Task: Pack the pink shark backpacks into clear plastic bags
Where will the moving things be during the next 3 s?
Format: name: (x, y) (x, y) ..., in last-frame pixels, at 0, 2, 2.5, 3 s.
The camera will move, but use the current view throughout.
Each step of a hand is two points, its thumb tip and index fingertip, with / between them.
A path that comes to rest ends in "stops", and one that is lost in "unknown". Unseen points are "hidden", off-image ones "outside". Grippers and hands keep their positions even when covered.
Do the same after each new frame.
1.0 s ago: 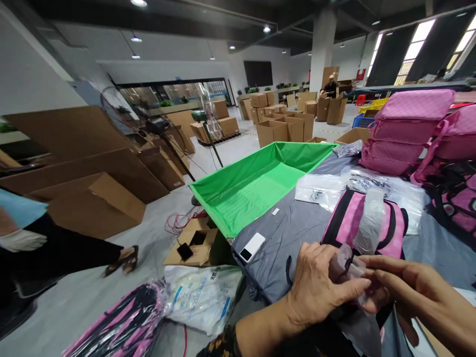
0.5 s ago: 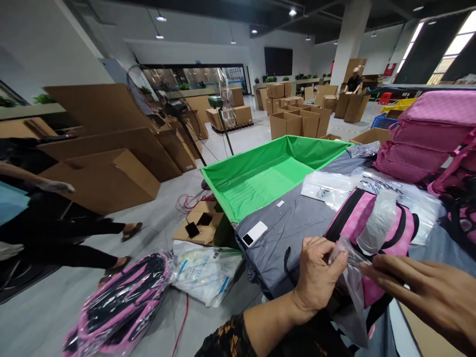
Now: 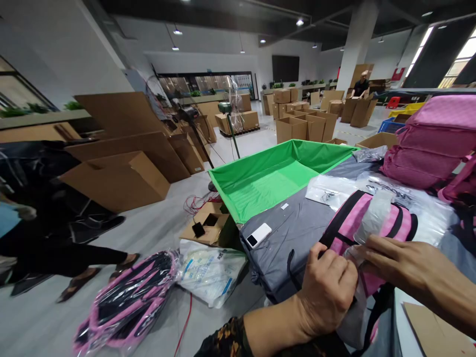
white translucent wrapping sheet: (356, 283) hidden hidden (373, 306)

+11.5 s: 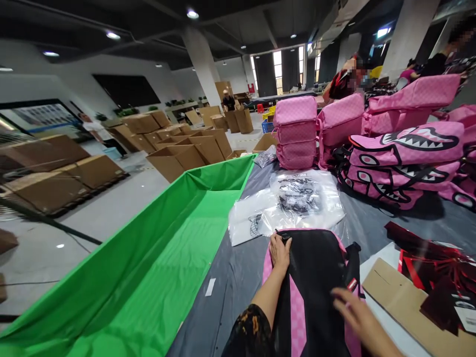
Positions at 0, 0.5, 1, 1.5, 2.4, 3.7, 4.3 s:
pink and black shark backpack: (312, 293) (317, 305) (320, 308) (319, 318) (313, 280) (312, 281) (312, 284)
left hand: (287, 238)/(283, 236) (348, 271)/(350, 253) (342, 260)/(345, 259) (339, 269)/(345, 269) (305, 291)/(306, 293) (299, 252)/(293, 243) (300, 249)/(293, 241)
right hand: (347, 284)/(340, 280) (360, 247)/(365, 245) (370, 284)/(381, 283) (389, 312)/(392, 291) (310, 241)/(315, 227) (314, 254)/(315, 242) (306, 243)/(310, 240)

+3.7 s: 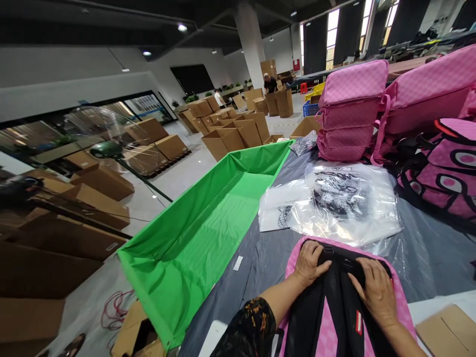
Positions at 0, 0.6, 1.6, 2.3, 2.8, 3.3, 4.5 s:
pink and black shark backpack: (344, 302) (341, 301) (333, 285) (339, 322) (342, 335) (334, 325) (329, 277)
left hand: (331, 263)/(325, 250) (331, 258)/(325, 246) (326, 273)/(334, 260) outside (328, 356)/(332, 341) outside/(336, 347) (329, 293)/(332, 282)
right hand: (351, 273)/(354, 258) (341, 253)/(346, 250) (358, 291)/(348, 271) (334, 332)/(322, 321) outside (334, 338)/(320, 322) (342, 217)/(347, 223)

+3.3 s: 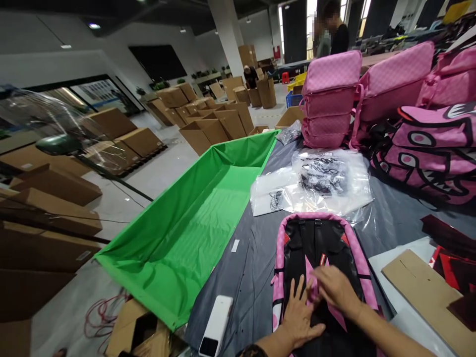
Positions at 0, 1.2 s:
pink and black shark backpack: (321, 280) (316, 246)
left hand: (325, 332)/(323, 294) (316, 259)/(319, 249)
right hand: (322, 287)/(310, 278) (326, 196)/(330, 201)

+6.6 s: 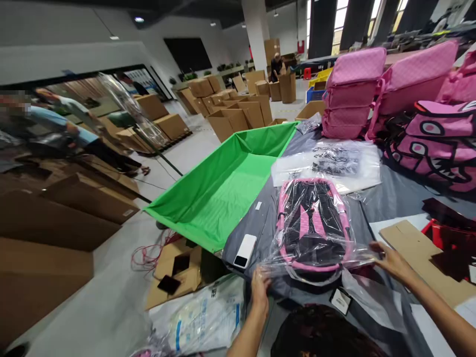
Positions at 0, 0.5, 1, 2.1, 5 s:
white translucent wrapping sheet: (372, 296) (367, 298) (380, 304) (370, 314) hidden
dark red hang tag with white label: (341, 300) (350, 302) (357, 309) (366, 323) hidden
right hand: (365, 255)/(363, 247) (341, 279)/(339, 276) (369, 282)/(361, 284) (378, 335)/(378, 346) (379, 298)/(383, 302)

